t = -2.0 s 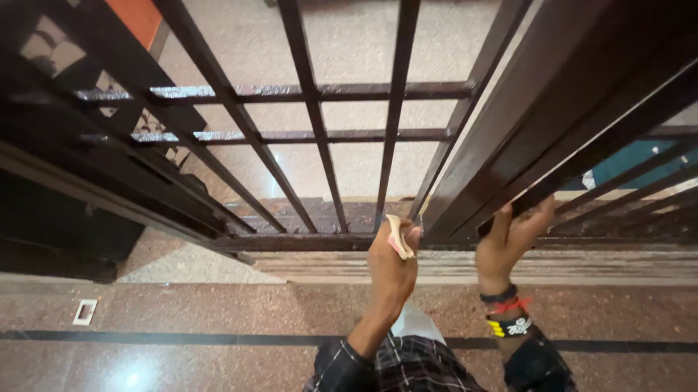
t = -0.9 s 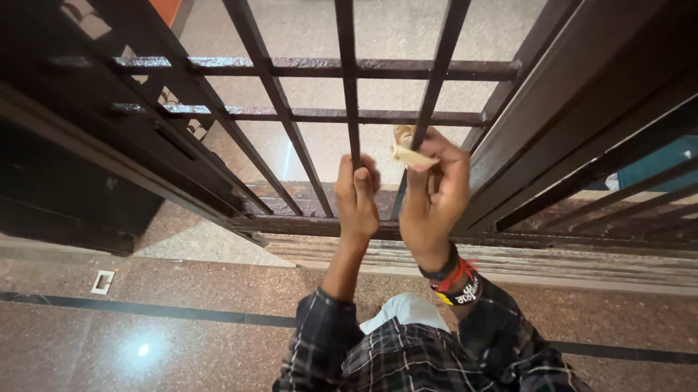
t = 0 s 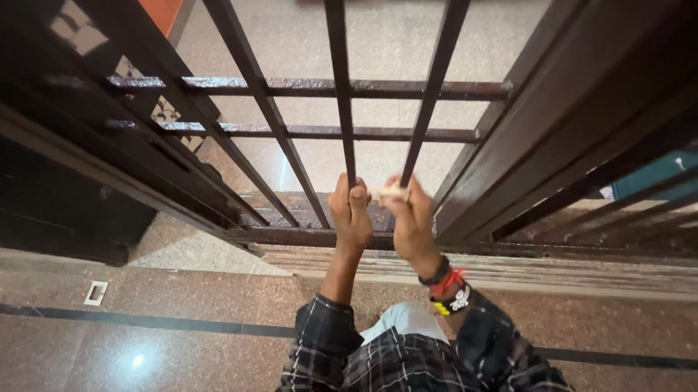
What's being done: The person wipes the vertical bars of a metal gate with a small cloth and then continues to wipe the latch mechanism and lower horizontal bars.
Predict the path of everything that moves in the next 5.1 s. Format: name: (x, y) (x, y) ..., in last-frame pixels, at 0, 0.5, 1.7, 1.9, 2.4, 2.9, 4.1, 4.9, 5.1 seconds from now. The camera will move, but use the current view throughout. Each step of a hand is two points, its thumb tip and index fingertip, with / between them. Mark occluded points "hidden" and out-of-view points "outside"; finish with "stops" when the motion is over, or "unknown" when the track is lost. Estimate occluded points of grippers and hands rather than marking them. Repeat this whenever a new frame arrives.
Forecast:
small beige cloth: (392, 193) (400, 160) (409, 192) (401, 201) (398, 206) (425, 156) (400, 210) (407, 199) (396, 213)
right hand: (391, 196)/(385, 192) (381, 165)/(388, 174) (389, 185)/(401, 203) (385, 196)/(393, 213) (382, 203)/(389, 211) (403, 155)/(403, 157) (385, 205)/(388, 214) (388, 193)/(393, 206) (382, 208)/(387, 216)

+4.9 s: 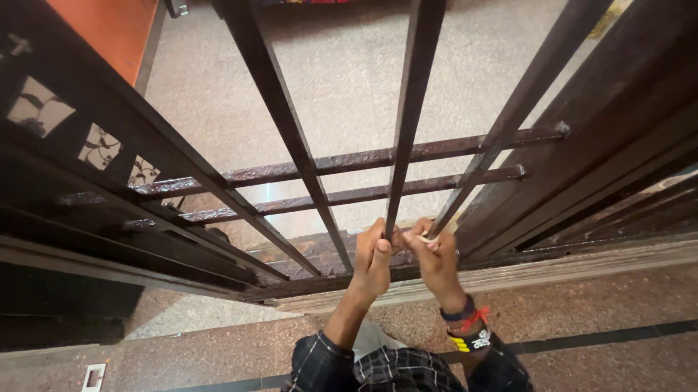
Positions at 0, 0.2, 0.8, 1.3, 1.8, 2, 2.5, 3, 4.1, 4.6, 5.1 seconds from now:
small beige cloth: (426, 238) (416, 251) (426, 241) (446, 217) (424, 249) (430, 224) (424, 250) (446, 219) (416, 254) (446, 209) (423, 240)
right hand: (406, 236)/(413, 247) (401, 249)/(408, 256) (407, 235)/(416, 243) (479, 229)/(429, 209) (438, 264)/(418, 224) (436, 237)/(436, 202) (428, 248)/(416, 239) (451, 228)/(433, 211) (416, 256)/(409, 248) (452, 218)/(438, 203) (430, 247)/(416, 233)

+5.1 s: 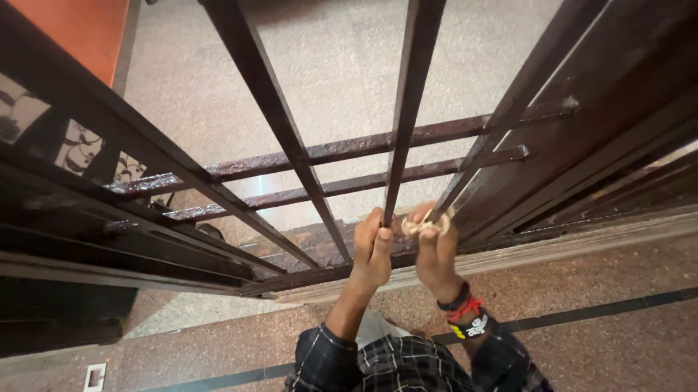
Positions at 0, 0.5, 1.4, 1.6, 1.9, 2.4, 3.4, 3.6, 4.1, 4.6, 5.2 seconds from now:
small beige cloth: (424, 225) (424, 232) (418, 240) (422, 228) (471, 217) (480, 153) (486, 132) (476, 159) (484, 126) (439, 191) (454, 187)
left hand: (385, 230)/(392, 232) (387, 231)/(392, 236) (390, 229)/(397, 235) (390, 230)/(396, 234) (391, 228)/(396, 234) (389, 231)/(393, 236) (387, 229)/(392, 234) (391, 231)/(396, 236) (389, 231)/(394, 233) (395, 246)/(377, 227) (409, 199)/(380, 167)
right hand: (431, 233)/(416, 219) (424, 237)/(413, 228) (419, 239)/(412, 230) (422, 233)/(416, 222) (473, 209)/(481, 195) (464, 161)/(488, 164) (453, 151)/(485, 148) (454, 167)/(475, 179) (464, 146)/(495, 147) (435, 203)/(451, 203) (445, 194)/(463, 194)

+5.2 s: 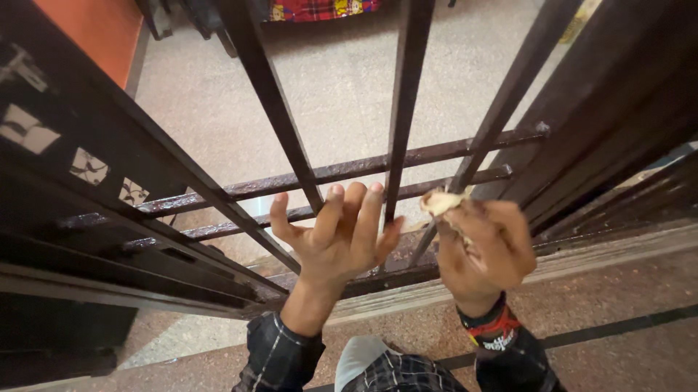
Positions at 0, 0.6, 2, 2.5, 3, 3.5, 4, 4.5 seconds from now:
small beige cloth: (444, 203) (445, 192) (490, 175) (478, 178) (487, 174) (495, 139) stops
right hand: (435, 209)/(452, 209) (430, 201)/(449, 203) (483, 190)/(489, 185) (472, 198)/(474, 186) (492, 195)/(489, 180) (488, 162)/(497, 145) (495, 162)/(504, 143) (494, 163)/(505, 136)

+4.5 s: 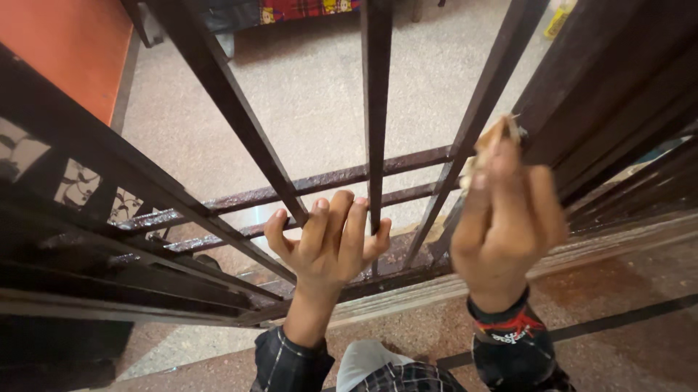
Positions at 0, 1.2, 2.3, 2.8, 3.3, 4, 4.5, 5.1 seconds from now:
small beige cloth: (493, 139) (392, 201) (375, 174) (339, 273) (321, 229) (323, 243) (315, 206) (314, 196)
left hand: (385, 219)/(361, 199) (388, 223)/(361, 199) (392, 236)/(366, 218) (354, 275)/(329, 269) (314, 225)/(293, 228) (328, 234)/(306, 236) (317, 209)/(294, 211) (319, 204)/(290, 205)
right hand: (491, 168)/(501, 140) (386, 217)/(388, 202) (379, 197)/(387, 189) (370, 293)/(355, 275) (407, 190)/(426, 146) (411, 189)/(428, 149) (409, 186)/(426, 146) (408, 186)/(423, 145)

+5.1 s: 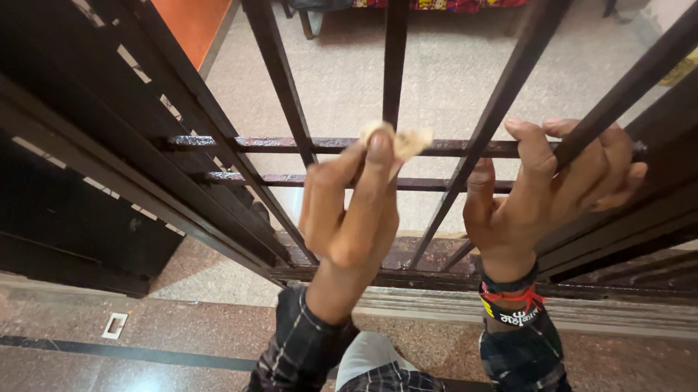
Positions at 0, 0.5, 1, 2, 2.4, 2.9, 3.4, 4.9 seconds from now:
small beige cloth: (401, 143) (392, 191) (391, 207) (396, 137) (392, 199) (390, 197) (390, 162) (336, 183)
left hand: (400, 155)/(382, 141) (398, 197)/(384, 189) (389, 202)/(380, 199) (400, 140)/(381, 139) (397, 189)/(384, 189) (397, 179)/(381, 184) (404, 149)/(377, 155) (342, 194)/(324, 184)

